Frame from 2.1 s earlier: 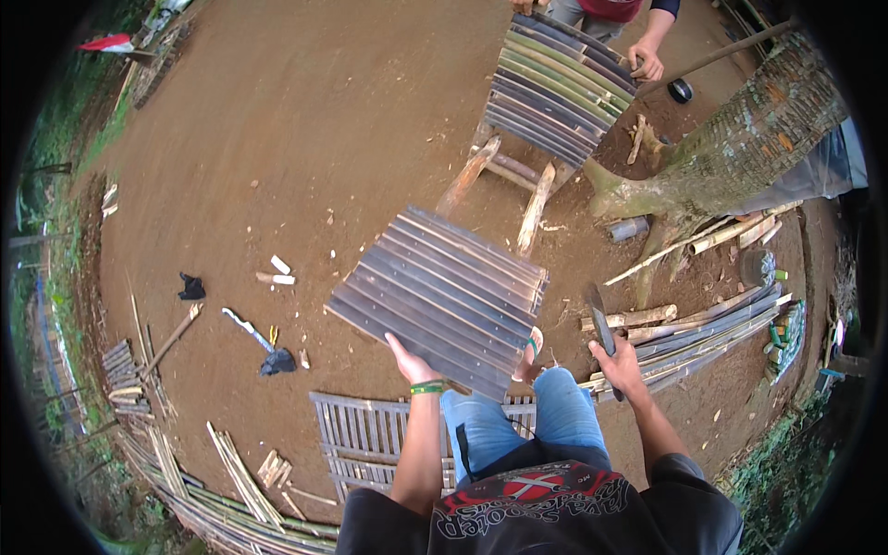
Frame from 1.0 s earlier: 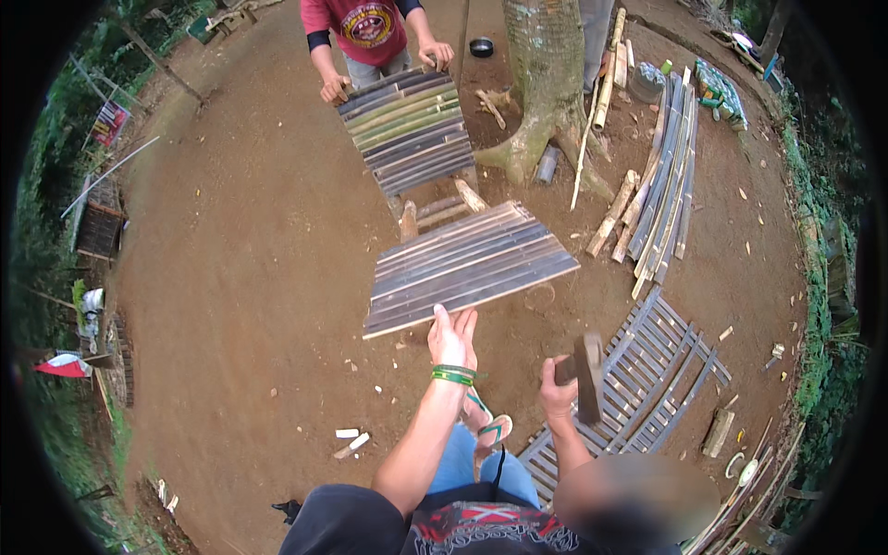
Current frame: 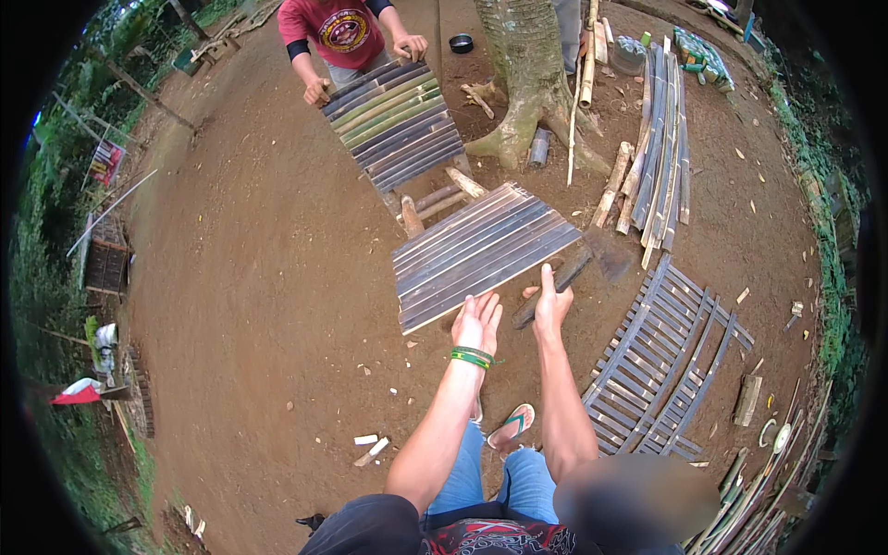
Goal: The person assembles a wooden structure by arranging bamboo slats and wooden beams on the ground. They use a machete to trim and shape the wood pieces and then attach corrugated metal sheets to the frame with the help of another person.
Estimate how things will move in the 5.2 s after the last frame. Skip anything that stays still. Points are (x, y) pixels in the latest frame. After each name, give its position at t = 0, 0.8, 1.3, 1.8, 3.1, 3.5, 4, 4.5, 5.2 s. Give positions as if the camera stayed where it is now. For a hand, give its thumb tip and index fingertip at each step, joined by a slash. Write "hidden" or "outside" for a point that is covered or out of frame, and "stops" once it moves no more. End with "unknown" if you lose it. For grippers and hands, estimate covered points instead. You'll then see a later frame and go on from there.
hatchet with wooden handle: (572, 271) (462, 370) (479, 405) (540, 324) (459, 330) (536, 374) (549, 347) (541, 344) (541, 344)
dark bamboo slat seat panel: (476, 254) (489, 260) (488, 267) (494, 266) (474, 242) (460, 219) (465, 233) (460, 223) (452, 204)
left hand: (464, 297)/(480, 293) (425, 292)/(431, 299) (428, 290)/(435, 297) (427, 287)/(432, 297) (416, 263)/(417, 272) (414, 234)/(410, 244) (414, 252)/(420, 258) (415, 252)/(417, 269) (410, 232)/(408, 245)
right hand: (547, 265)/(545, 272) (451, 375)/(452, 380) (445, 376)/(446, 378) (516, 327)/(512, 333) (443, 342)/(446, 344) (526, 382)/(531, 388) (537, 342)/(551, 350) (484, 238)/(489, 245) (472, 214)/(475, 217)

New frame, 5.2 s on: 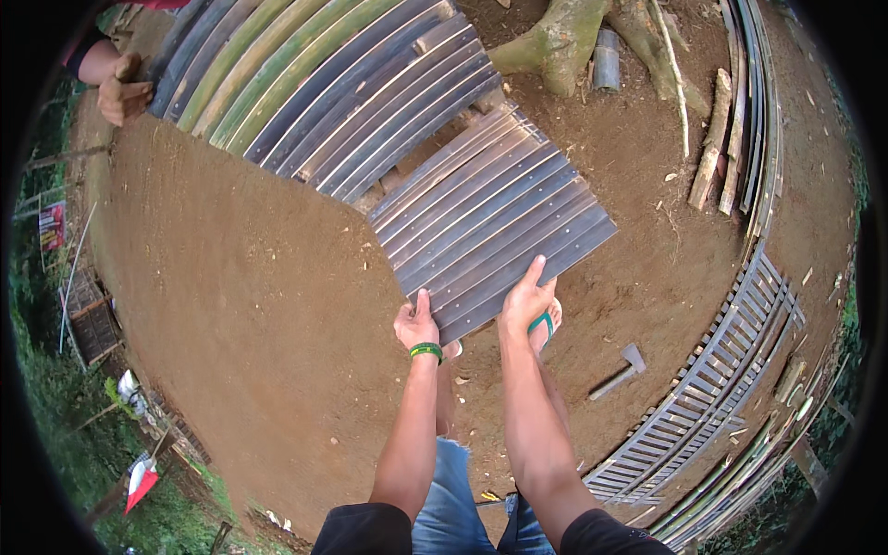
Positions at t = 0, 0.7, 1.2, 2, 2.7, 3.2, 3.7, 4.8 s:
dark bamboo slat seat panel: (488, 222) (458, 199) (451, 190) (438, 177) (456, 171) (441, 167) (431, 170) (463, 184)
left hand: (421, 291)/(424, 309) (417, 266)/(415, 281) (411, 253)/(407, 273) (435, 258)/(395, 249) (448, 246)/(409, 223) (457, 248)/(417, 224) (481, 278)/(433, 231) (480, 299)/(428, 252)
right hand: (542, 257)/(542, 251) (527, 230)/(530, 232) (519, 221)/(525, 223) (516, 233)/(559, 228) (500, 199)/(529, 174) (496, 197)/(518, 165) (506, 202)/(532, 170) (416, 55)/(427, 72)

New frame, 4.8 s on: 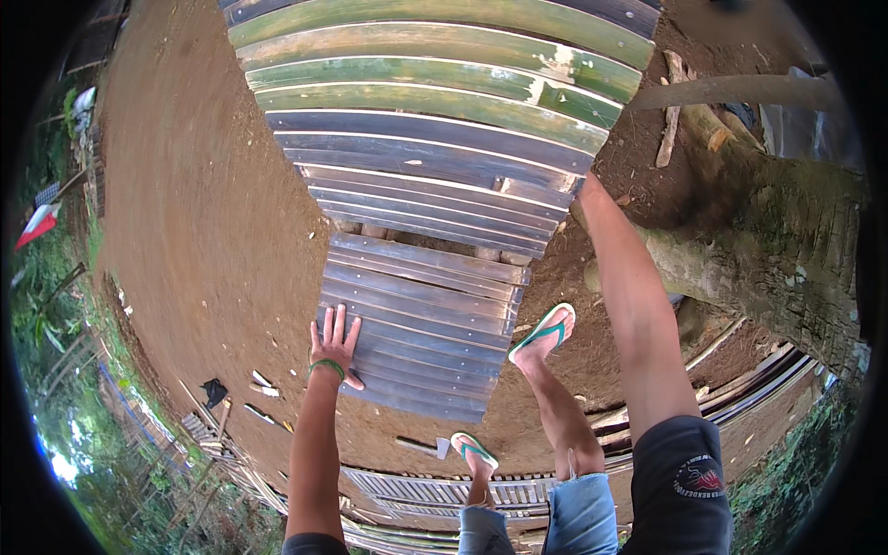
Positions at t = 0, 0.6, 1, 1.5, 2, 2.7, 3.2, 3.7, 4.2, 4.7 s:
dark bamboo slat seat panel: (419, 326) (417, 322) (394, 328) (339, 338) (302, 341) (268, 437) stops
left hand: (359, 392)/(355, 318) (362, 391)/(359, 316) (367, 387)/(367, 311) (384, 376)/(383, 308) (308, 418)/(302, 405) (220, 388)/(224, 384) (133, 314)/(135, 310) (128, 299)/(129, 297) (129, 300)/(132, 298) (120, 307)/(123, 304)
right hand: (530, 148)/(522, 160) (549, 141)/(537, 153) (611, 188)/(599, 182) (395, 350)/(430, 327) (356, 343)/(395, 321) (352, 488)/(359, 486) (260, 439)/(264, 439) (202, 423)/(203, 422) (185, 432)/(193, 432) (188, 427)/(192, 426)

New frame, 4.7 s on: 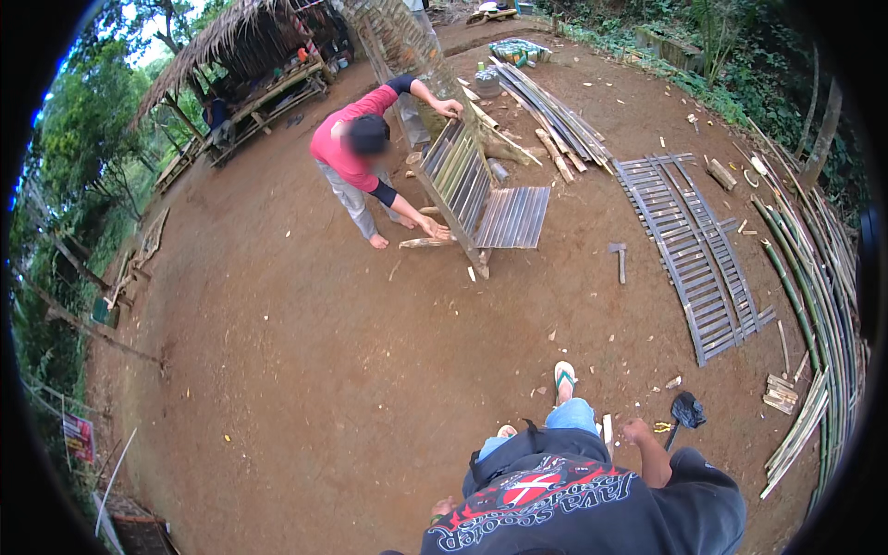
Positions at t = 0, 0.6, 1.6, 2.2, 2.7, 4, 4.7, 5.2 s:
dark bamboo slat seat panel: (512, 218) (512, 218) (512, 218) (512, 218) (512, 218) (507, 200) (500, 208) (495, 211)
green and dark bamboo backrest frame: (457, 176) (457, 176) (457, 176) (457, 176) (457, 176) (454, 156) (440, 180) (423, 189)
left hand: (452, 496)/(453, 499) (450, 487)/(451, 489) (449, 492)/(451, 494) (446, 481)/(446, 485) (441, 474)/(442, 478) (416, 174)/(404, 156) (394, 180)/(382, 164) (382, 186)/(368, 172)
right hand: (620, 429)/(623, 431) (617, 429)/(618, 432) (614, 419)/(616, 422) (605, 413)/(608, 416) (602, 407)/(605, 410) (523, 222)/(529, 230) (520, 226)/(522, 238) (515, 230)/(516, 239)

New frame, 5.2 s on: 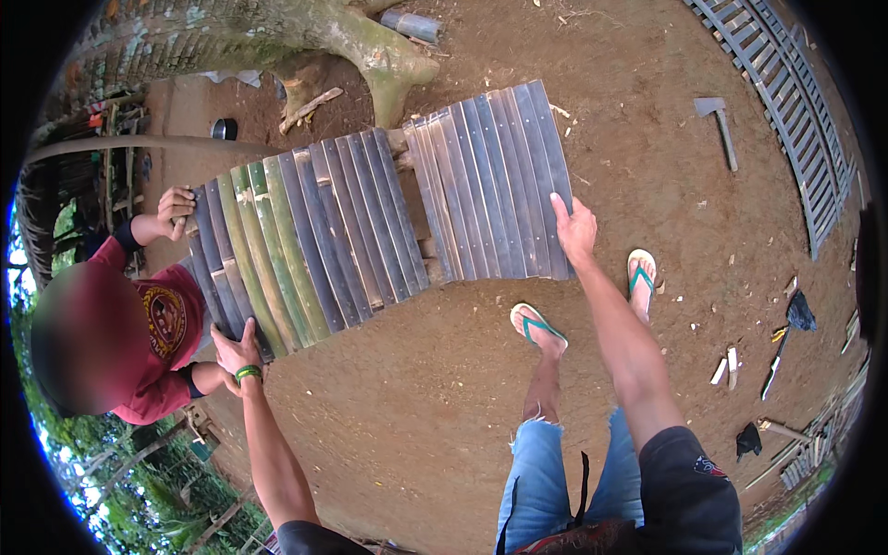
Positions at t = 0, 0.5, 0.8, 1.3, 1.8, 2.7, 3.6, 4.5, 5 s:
dark bamboo slat seat panel: (490, 186) (465, 186) (465, 186) (472, 189) (461, 186) (400, 205) (464, 189) stops
left hand: (248, 320)/(212, 323) (250, 310)/(218, 311) (252, 306)/(221, 308) (261, 297)/(222, 300) (481, 220)/(451, 215) (426, 234)/(432, 230) (479, 227)/(448, 240) (500, 222)/(460, 235) (503, 222)/(462, 234)
right hand: (554, 196)/(562, 206) (531, 199)/(540, 206) (534, 195)/(544, 203) (534, 193)/(552, 202) (572, 228)/(571, 211) (616, 305)/(612, 307) (527, 194)/(537, 162) (462, 184)/(448, 150) (463, 184)/(448, 151)

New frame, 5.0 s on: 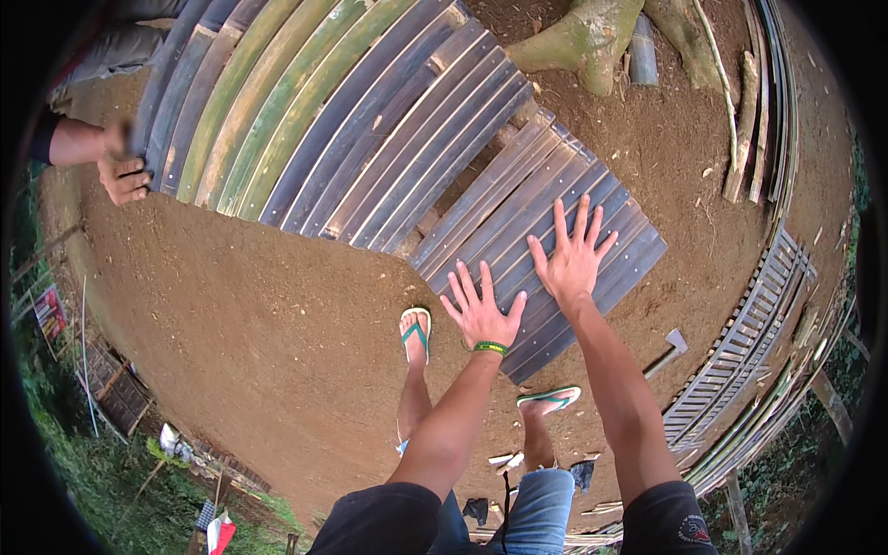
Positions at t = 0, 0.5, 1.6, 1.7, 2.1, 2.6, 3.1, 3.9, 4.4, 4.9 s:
left hand: (522, 295)/(480, 261) (531, 285)/(486, 250) (221, 411)/(216, 392) (218, 436)/(217, 415) (208, 427)/(208, 408) (169, 380)/(166, 368) (175, 386)/(179, 377) (177, 384)/(178, 382) stops
right hand: (536, 237)/(562, 200) (548, 233)/(586, 198) (357, 494)/(360, 489) (342, 492)/(341, 489) (326, 487)/(326, 484) (277, 479)/(280, 476) (267, 482)/(272, 479) (273, 488)/(278, 484) (269, 482)/(271, 479) (270, 481)/(272, 478)

